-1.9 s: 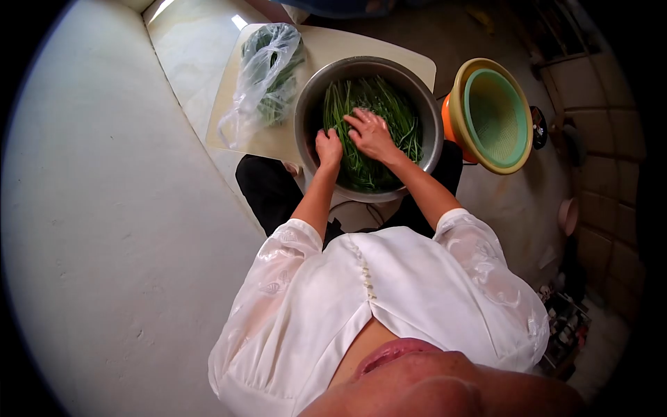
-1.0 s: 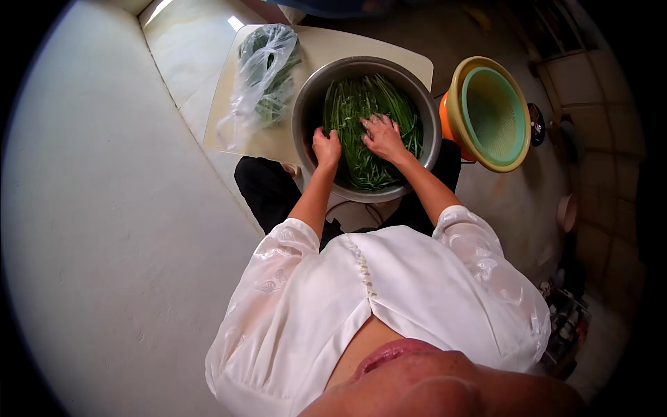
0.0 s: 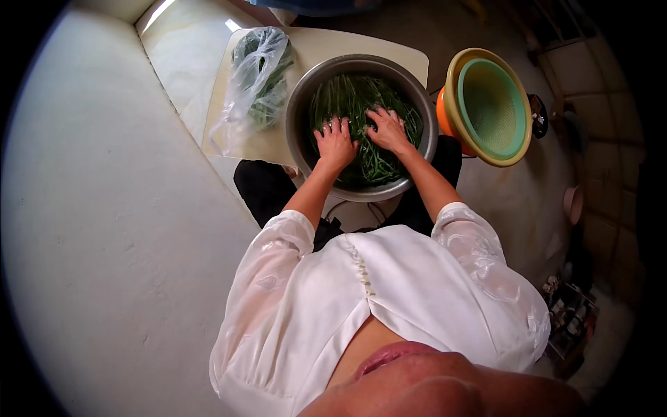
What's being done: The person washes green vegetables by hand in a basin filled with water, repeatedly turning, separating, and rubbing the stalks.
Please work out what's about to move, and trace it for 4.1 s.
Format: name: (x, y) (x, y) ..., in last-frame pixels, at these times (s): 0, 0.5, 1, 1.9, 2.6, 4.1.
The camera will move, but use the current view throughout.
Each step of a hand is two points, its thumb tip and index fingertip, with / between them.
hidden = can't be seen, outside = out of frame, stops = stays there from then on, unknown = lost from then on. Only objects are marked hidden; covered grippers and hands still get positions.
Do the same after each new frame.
left hand: (355, 141)/(344, 117) (350, 154)/(345, 128) (357, 173)/(358, 153) (342, 162)/(343, 135) (346, 126)/(342, 105) (352, 123)/(345, 99)
right hand: (369, 128)/(369, 111) (375, 143)/(371, 124) (377, 172)/(370, 157) (378, 162)/(371, 145) (373, 111)/(375, 102) (366, 117)/(365, 100)

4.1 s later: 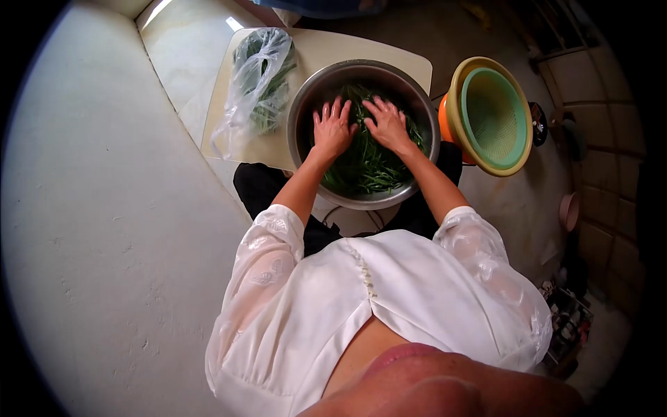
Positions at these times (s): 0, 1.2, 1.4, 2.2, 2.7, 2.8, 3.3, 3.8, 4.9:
left hand: (354, 130)/(348, 105) (338, 128)/(312, 118) (350, 121)/(343, 122) (336, 129)/(321, 129) (323, 128)/(312, 126) (324, 129)/(314, 127) (319, 126)/(315, 124) (321, 128)/(317, 123) (338, 112)/(337, 108)
right hand: (368, 124)/(368, 107) (380, 120)/(398, 108) (365, 120)/(380, 119) (388, 120)/(397, 112) (378, 127)/(382, 112) (373, 126)/(375, 110) (347, 128)/(348, 124) (328, 121)/(330, 118) (342, 101)/(342, 104)

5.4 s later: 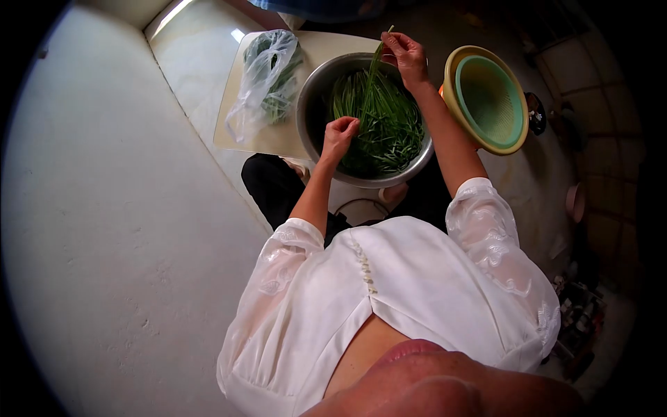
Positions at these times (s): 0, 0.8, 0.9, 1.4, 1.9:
left hand: (357, 120)/(359, 122) (350, 120)/(344, 109) (346, 108)/(342, 105) (326, 90)/(329, 95) (304, 67)/(308, 69)
right hand: (385, 36)/(382, 39) (358, 101)/(362, 100) (356, 100)/(357, 100) (358, 121)/(359, 123) (385, 145)/(387, 141)

